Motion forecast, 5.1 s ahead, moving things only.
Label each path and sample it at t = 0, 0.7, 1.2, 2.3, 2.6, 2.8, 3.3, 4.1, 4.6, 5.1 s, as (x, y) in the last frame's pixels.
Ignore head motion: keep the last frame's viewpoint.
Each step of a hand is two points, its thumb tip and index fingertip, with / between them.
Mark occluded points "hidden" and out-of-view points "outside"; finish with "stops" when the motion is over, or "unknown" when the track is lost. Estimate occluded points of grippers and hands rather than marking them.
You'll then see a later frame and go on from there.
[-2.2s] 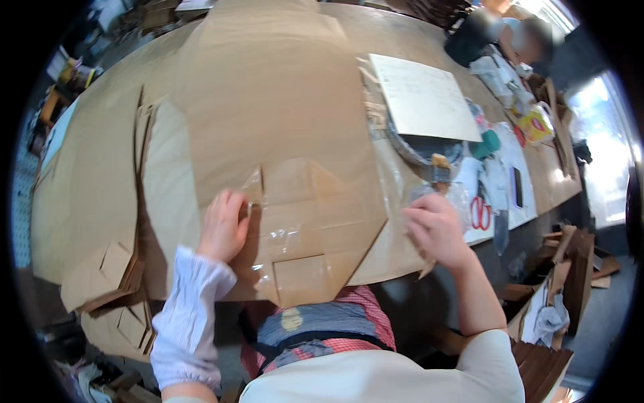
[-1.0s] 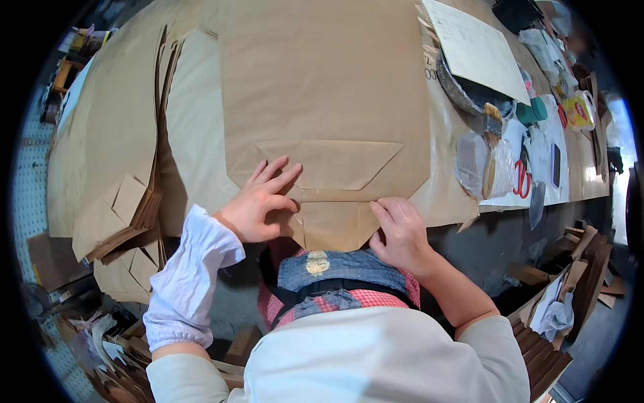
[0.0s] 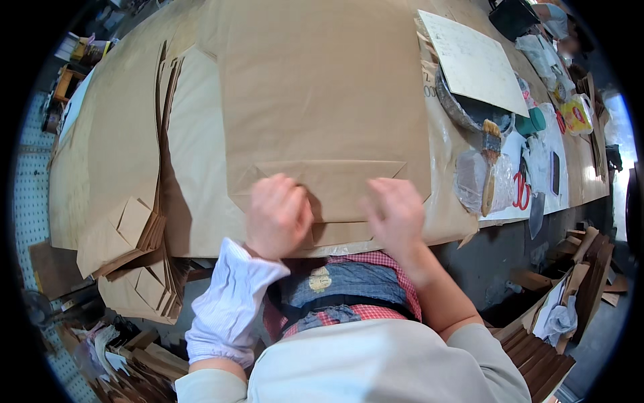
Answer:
brown paper bag: (325, 106) (286, 50) (113, 165) (121, 138) stops
brown paper bag: hidden (363, 139) (306, 64) (308, 95) (308, 101) (309, 102) (308, 100) (313, 106) (309, 109) (307, 110)
left hand: (309, 208)/(297, 182) (299, 181)/(295, 176) (111, 248)/(110, 227) (286, 173)/(274, 147) (254, 192)/(254, 187) (298, 217)/(292, 171) (289, 218)/(267, 170) (276, 155)/(284, 141) (309, 144)/(299, 132) (322, 224)/(317, 222)
right hand: (361, 204)/(373, 182) (373, 183)/(370, 153) (363, 167)/(359, 153) (363, 164)/(372, 145) (398, 171)/(391, 166) (366, 196)/(358, 165) (366, 208)/(364, 164) (287, 201)/(296, 201) (352, 214)/(352, 204) (368, 210)/(364, 190)

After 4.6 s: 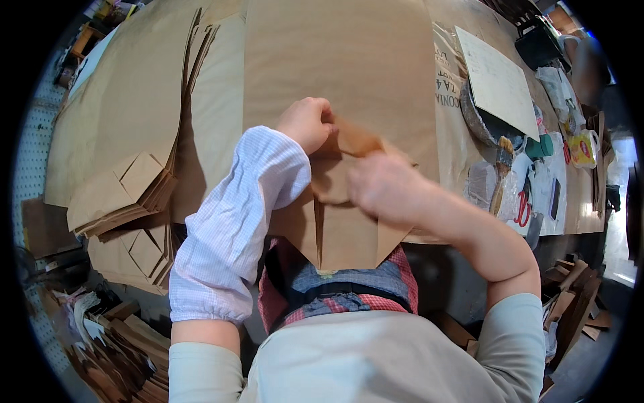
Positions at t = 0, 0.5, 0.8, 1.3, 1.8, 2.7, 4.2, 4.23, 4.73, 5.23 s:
brown paper bag: (340, 96) (337, 97) (339, 99) (339, 92) (353, 77) (355, 74) (338, 95) stops
wooden-handled glue brush: (501, 175) (501, 175) (501, 175) (501, 175) (499, 177) (535, 151) (362, 188) (362, 187) (403, 185) (423, 198)
left hand: (332, 129)/(323, 117) (334, 209)/(328, 207) (284, 187)/(293, 162) (298, 212)/(307, 180) (308, 229)/(314, 177) (303, 243)/(306, 175) (308, 226)/(297, 201) (309, 225)/(298, 200) (311, 180)/(306, 179) (310, 171)/(304, 169)
right hand: (366, 203)/(366, 193) (379, 202)/(377, 182) (419, 201)/(412, 179) (393, 187)/(401, 185) (496, 210)/(494, 193) (539, 150)/(538, 144) (367, 202)/(357, 186) (368, 201)/(358, 184) (402, 183)/(401, 183) (421, 190)/(422, 193)

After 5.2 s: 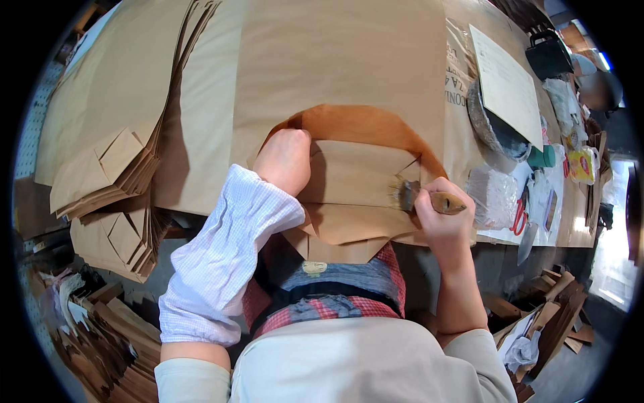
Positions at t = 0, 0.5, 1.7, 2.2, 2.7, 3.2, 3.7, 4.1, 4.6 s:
brown paper bag: (340, 81) (340, 76) (344, 73) (345, 71) (343, 77) (353, 75) (351, 73) (348, 66) (359, 65)
wooden-handled glue brush: (425, 198) (394, 117) (411, 221) (359, 253) (344, 254) (368, 270) (418, 113) (340, 107) (493, 171)
left hand: (304, 158)/(297, 155) (307, 163)/(308, 161) (309, 160)/(312, 119) (308, 149)/(313, 116) (309, 139)/(312, 122) (304, 140)/(310, 125) (303, 152)/(317, 134) (305, 158)/(303, 137) (296, 156)/(296, 138)
right hand: (423, 190)/(424, 193) (429, 141)/(412, 123) (402, 229)/(398, 210) (362, 269)/(356, 254) (353, 270)/(339, 254) (368, 276)/(365, 263) (410, 111)/(409, 113) (337, 102)/(336, 101) (488, 178)/(496, 159)

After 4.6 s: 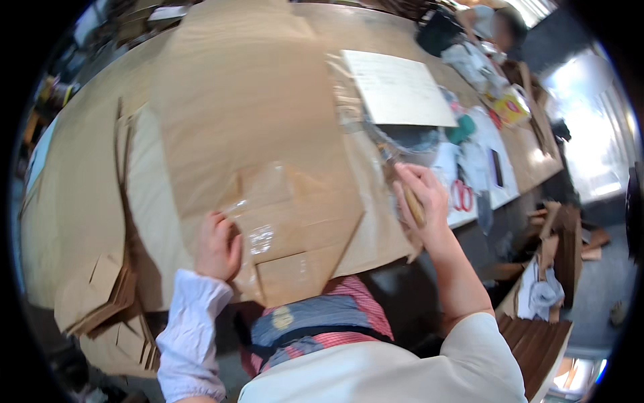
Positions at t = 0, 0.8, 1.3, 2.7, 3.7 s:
brown paper bag: (257, 141) (251, 155) (251, 158) (250, 164) (252, 159)
wooden-handled glue brush: (399, 179) (415, 192) stops
left hand: (235, 238)/(230, 224) (218, 226)/(223, 220) (216, 223)/(217, 216) (233, 258)/(226, 257) (262, 264)/(240, 219)
right hand: (398, 188)/(396, 168) (326, 204)/(325, 197) (325, 202)/(324, 198) (325, 243)/(331, 240) (293, 264)/(294, 220)

